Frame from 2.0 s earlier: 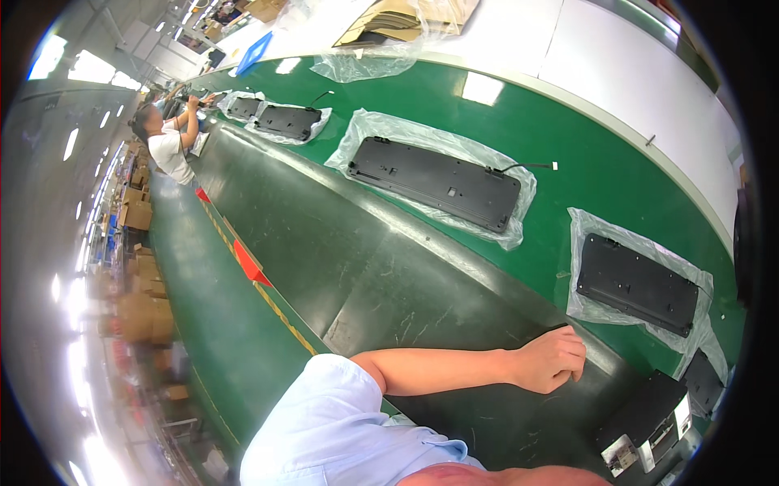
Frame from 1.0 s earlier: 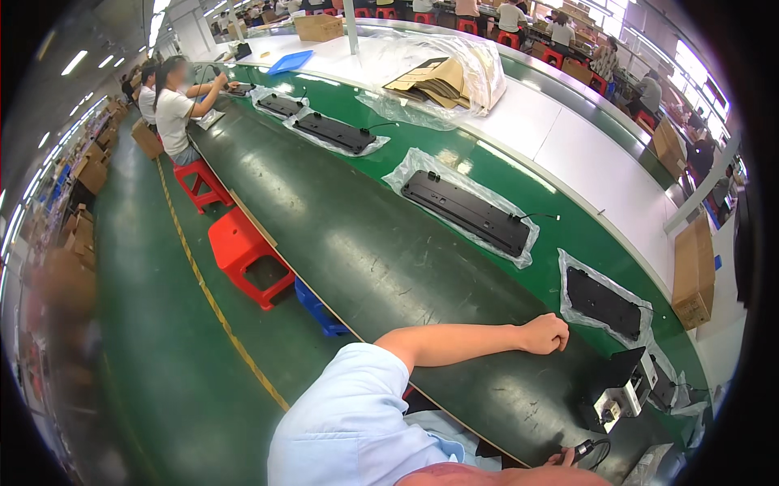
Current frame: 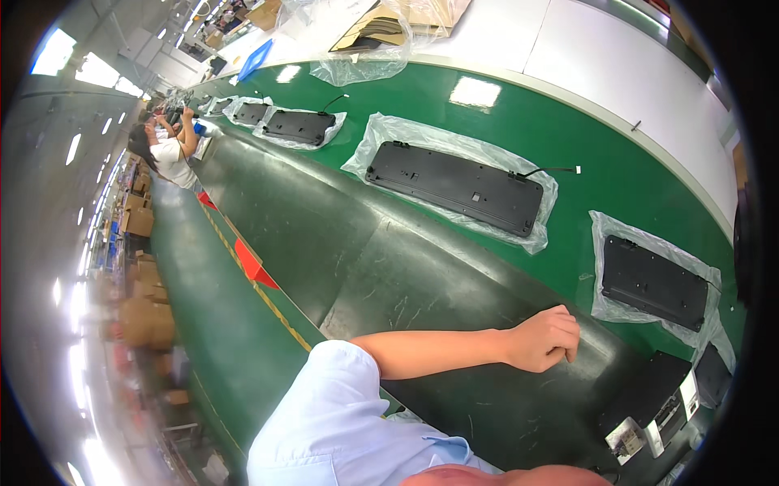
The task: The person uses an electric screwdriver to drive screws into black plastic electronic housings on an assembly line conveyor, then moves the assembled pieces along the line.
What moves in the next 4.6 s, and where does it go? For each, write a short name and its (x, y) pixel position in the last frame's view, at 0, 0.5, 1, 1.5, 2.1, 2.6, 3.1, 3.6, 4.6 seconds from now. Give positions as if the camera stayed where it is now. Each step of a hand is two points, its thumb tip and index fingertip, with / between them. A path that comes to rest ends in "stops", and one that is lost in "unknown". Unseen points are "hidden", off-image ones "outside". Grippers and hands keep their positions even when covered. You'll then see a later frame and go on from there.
black keyboard housing on clear plastic bag: (454, 186) (454, 186) (454, 186) (454, 186) (454, 186) (454, 186) (467, 154) (470, 335) (512, 436)
black corded electric screwdriver: (588, 473) (581, 474) (574, 474) (568, 473) (547, 470) (543, 465) (538, 464) outside outside
right hand: (572, 475)/(567, 469) (577, 466)/(574, 462) (574, 464)/(571, 460) (570, 461)/(567, 456) (566, 458)/(561, 452) (554, 451)/(550, 448) (550, 452)/(545, 451) outside outside/(623, 471)

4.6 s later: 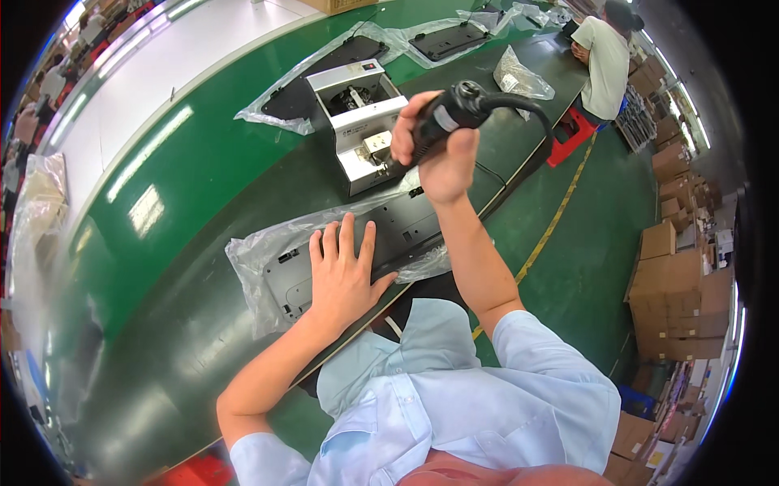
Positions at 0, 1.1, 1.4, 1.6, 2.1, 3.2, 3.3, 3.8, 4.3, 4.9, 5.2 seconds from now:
black keyboard housing on clear plastic bag: (363, 248) (361, 251) (360, 253) (361, 254) (365, 248) (364, 245) (363, 245) (364, 246) (364, 246) (387, 226) (386, 229)
black corded electric screwdriver: (438, 123) (445, 154) (457, 187) (450, 188) (428, 118) (458, 130) (426, 111) (518, 183) (502, 185) (440, 133) (393, 154)
right hand: (468, 135)/(404, 111) (487, 162)/(420, 139) (495, 197)/(435, 180) (484, 197)/(427, 186) (461, 121)/(403, 108) (496, 140)/(426, 113) (468, 121)/(405, 102) (560, 195)/(495, 165) (534, 190)/(480, 174) (470, 142)/(403, 123) (415, 154)/(366, 150)

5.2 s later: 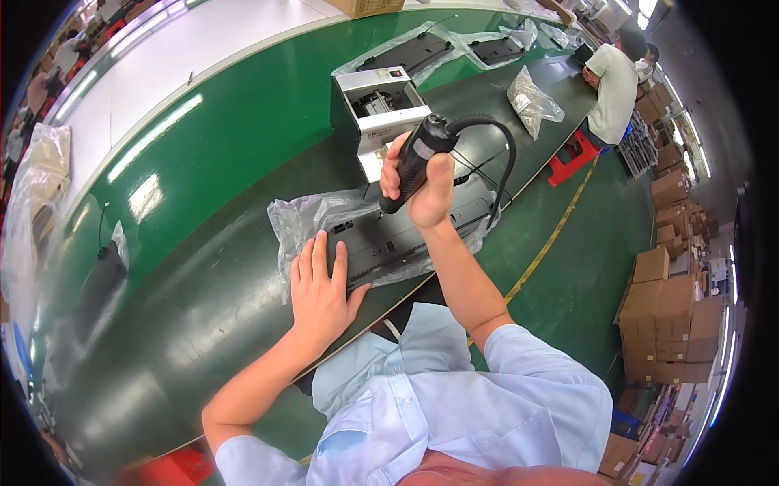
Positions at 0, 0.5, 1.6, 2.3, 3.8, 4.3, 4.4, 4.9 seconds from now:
black keyboard housing on clear plastic bag: (397, 233) (397, 233) (406, 237) (401, 235) (400, 235) (408, 235) (402, 235) (341, 271)
black corded electric screwdriver: (416, 160) (414, 162) (430, 213) (456, 130) (439, 215) (364, 263) (359, 268) (502, 236)
left hand: (361, 287)/(340, 246) (361, 287)/(341, 246) (361, 288)/(343, 249) (362, 288)/(332, 254) (362, 291)/(340, 247) (360, 291)/(338, 250) (357, 294)/(337, 251) (301, 329)/(273, 272)
right hand: (440, 162)/(388, 154) (441, 162)/(388, 156) (462, 224)/(402, 209) (492, 135)/(434, 114) (492, 226)/(407, 200) (378, 288)/(336, 271) (381, 285)/(336, 266) (500, 211)/(484, 202)

